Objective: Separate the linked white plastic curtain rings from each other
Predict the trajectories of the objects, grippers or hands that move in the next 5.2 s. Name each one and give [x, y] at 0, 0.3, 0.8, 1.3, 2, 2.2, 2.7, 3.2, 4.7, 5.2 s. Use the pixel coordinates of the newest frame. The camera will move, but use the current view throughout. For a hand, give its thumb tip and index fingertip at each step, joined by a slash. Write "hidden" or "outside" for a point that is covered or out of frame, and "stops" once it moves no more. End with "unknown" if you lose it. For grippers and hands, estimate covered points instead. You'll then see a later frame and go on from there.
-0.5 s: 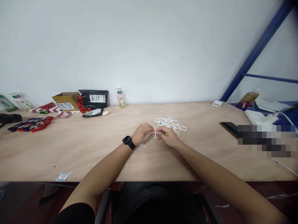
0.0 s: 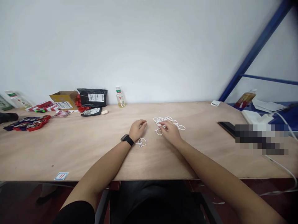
pile of white curtain rings: [168, 123] [168, 123] [168, 123] [168, 123] [168, 123] [168, 123] [168, 123] [168, 123] [149, 142] [151, 142]
white plastic curtain ring: [140, 143] [141, 144] [149, 135] [155, 131] [155, 131] [160, 124] hidden hidden hidden hidden
white plastic curtain ring: [142, 142] [142, 142] [142, 142] [142, 142] [142, 142] [142, 142] [147, 137] [153, 131] hidden hidden
left hand: [146, 123]/[147, 123] [146, 122]/[147, 123] [151, 126]/[153, 129] [154, 130]/[154, 130] [154, 129]/[153, 130] [148, 124]/[149, 123] [151, 128]/[152, 128] [155, 132]/[154, 131] [148, 126]/[149, 123] [150, 127]/[149, 121]
right hand: [160, 126]/[158, 124] [144, 147]/[137, 145] [152, 134]/[147, 133] [155, 129]/[154, 129] [156, 128]/[154, 128] [161, 124]/[159, 122] [152, 136]/[151, 137] [154, 130]/[154, 131] [148, 134]/[144, 128] [149, 122]/[147, 122]

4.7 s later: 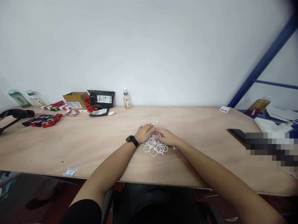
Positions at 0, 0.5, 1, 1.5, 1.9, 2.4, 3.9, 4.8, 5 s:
pile of white curtain rings: [156, 144] [157, 146] [157, 148] [160, 153] stops
white plastic curtain ring: hidden hidden hidden [161, 134] [161, 131] [158, 131] [165, 127] stops
left hand: [154, 128]/[154, 126] [155, 129]/[154, 124] [158, 133]/[161, 130] [158, 132]/[161, 131] [159, 133]/[159, 130] [159, 132]/[159, 131] [160, 140]/[160, 140] [159, 135]/[158, 135] [159, 135]/[159, 134]
right hand: [154, 137]/[150, 130] [155, 125]/[152, 124] [156, 129]/[157, 135] [163, 136]/[160, 133] [163, 129]/[160, 128] [159, 131]/[157, 132] [164, 128]/[161, 127] [162, 130]/[158, 128] [163, 130]/[159, 130]

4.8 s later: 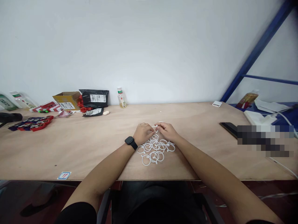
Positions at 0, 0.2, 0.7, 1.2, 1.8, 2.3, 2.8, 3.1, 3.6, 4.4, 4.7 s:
white plastic curtain ring: [156, 129] [156, 129] [156, 126] [154, 123] stops
white plastic curtain ring: hidden hidden hidden [156, 137] [156, 133] [157, 133] [157, 132] [155, 132] [155, 132] [156, 126] [156, 127]
left hand: [155, 132]/[153, 132] [155, 132]/[154, 132] [157, 134]/[158, 129] [156, 136]/[154, 136] [154, 135]/[157, 129] [155, 134]/[155, 133] [154, 135]/[156, 132] [154, 131]/[154, 132] [155, 133]/[154, 133] [154, 131]/[154, 126] [156, 134]/[155, 133]
right hand: [157, 127]/[154, 125] [158, 127]/[155, 127] [162, 126]/[157, 125] [162, 127]/[156, 125] [160, 131]/[157, 129] [160, 129]/[155, 128] [160, 134]/[159, 134] [156, 131]/[154, 129] [157, 132]/[155, 131] [161, 127]/[155, 125] [167, 129]/[161, 126]

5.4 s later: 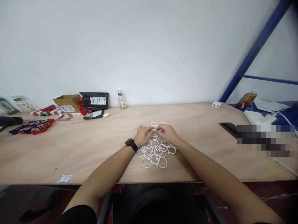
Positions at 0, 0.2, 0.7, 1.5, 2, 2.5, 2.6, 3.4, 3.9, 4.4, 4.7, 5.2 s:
white plastic curtain ring: hidden hidden hidden [163, 141] [158, 137] [158, 137] [158, 137] [161, 127] [162, 128] hidden hidden hidden
white plastic curtain ring: [176, 145] [176, 145] [176, 145] [176, 145] [176, 145] [176, 145] [176, 145] [176, 145] [171, 142] [155, 132] [154, 133] [158, 126]
left hand: [154, 131]/[156, 129] [152, 131]/[155, 129] [151, 132]/[154, 133] [151, 134]/[154, 132] [157, 138]/[160, 137] [156, 140]/[160, 139] [155, 140]/[159, 138] [153, 133]/[158, 128] [156, 137]/[158, 135] [154, 132]/[156, 130] [152, 132]/[155, 132] [150, 130]/[153, 124]
right hand: [157, 131]/[156, 131] [156, 132]/[155, 132] [154, 136]/[153, 135] [164, 139]/[162, 140] [159, 135]/[158, 135] [158, 136]/[158, 136] [157, 135]/[157, 136] [164, 126]/[165, 125] [171, 141]/[169, 141] [156, 132]/[156, 132] [154, 134]/[154, 133] [160, 128]/[158, 127]

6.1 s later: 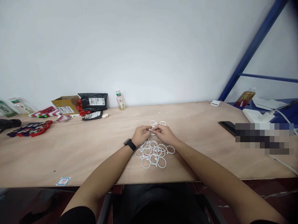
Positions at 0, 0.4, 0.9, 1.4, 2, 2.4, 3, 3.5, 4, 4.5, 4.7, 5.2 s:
white plastic curtain ring: [152, 132] [151, 131] [151, 131] [158, 128] hidden hidden hidden hidden hidden hidden hidden hidden
white plastic curtain ring: hidden hidden [144, 140] [145, 138] [149, 134] [152, 130] [152, 132] [158, 127] hidden hidden hidden hidden
white plastic curtain ring: hidden hidden hidden hidden hidden hidden hidden [139, 139] [144, 139] [149, 132] [151, 133] [153, 131]
left hand: [149, 131]/[152, 127] [148, 130]/[152, 128] [148, 128]/[151, 127] [143, 135]/[144, 134] [148, 131]/[148, 132] [149, 129]/[152, 129] [150, 131]/[151, 131] [143, 131]/[148, 127] [143, 137]/[144, 137] [148, 130]/[148, 131] [149, 131]/[150, 132] [151, 132]/[151, 131]
right hand: [153, 131]/[153, 131] [151, 132]/[152, 131] [152, 132]/[150, 129] [162, 127]/[159, 125] [153, 134]/[149, 131] [154, 131]/[153, 131] [152, 133]/[152, 133] [158, 127]/[157, 126] [154, 133]/[151, 132] [152, 132]/[149, 132] [154, 130]/[152, 132] [155, 130]/[152, 130]

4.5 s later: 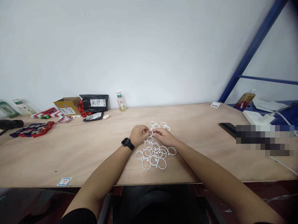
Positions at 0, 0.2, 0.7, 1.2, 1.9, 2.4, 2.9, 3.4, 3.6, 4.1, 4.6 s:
white plastic curtain ring: [149, 133] [152, 134] [153, 133] [157, 133] [158, 129] hidden hidden hidden hidden hidden hidden
white plastic curtain ring: hidden hidden hidden hidden [151, 142] [153, 131] [153, 131] [153, 129] [154, 131] [154, 132] [158, 126]
left hand: [149, 132]/[149, 132] [149, 133]/[150, 133] [151, 133]/[152, 133] [151, 135]/[152, 134] [151, 138]/[151, 139] [150, 128]/[152, 126] [153, 130]/[152, 129] [154, 130]/[154, 130] [153, 130]/[154, 133] [155, 132]/[156, 133] [151, 134]/[152, 131]
right hand: [153, 134]/[150, 134] [154, 132]/[152, 134] [155, 132]/[152, 131] [160, 131]/[157, 130] [158, 132]/[154, 129] [154, 134]/[152, 129] [155, 132]/[153, 129] [156, 129]/[155, 127] [156, 130]/[154, 127] [158, 131]/[154, 132] [162, 126]/[157, 122]

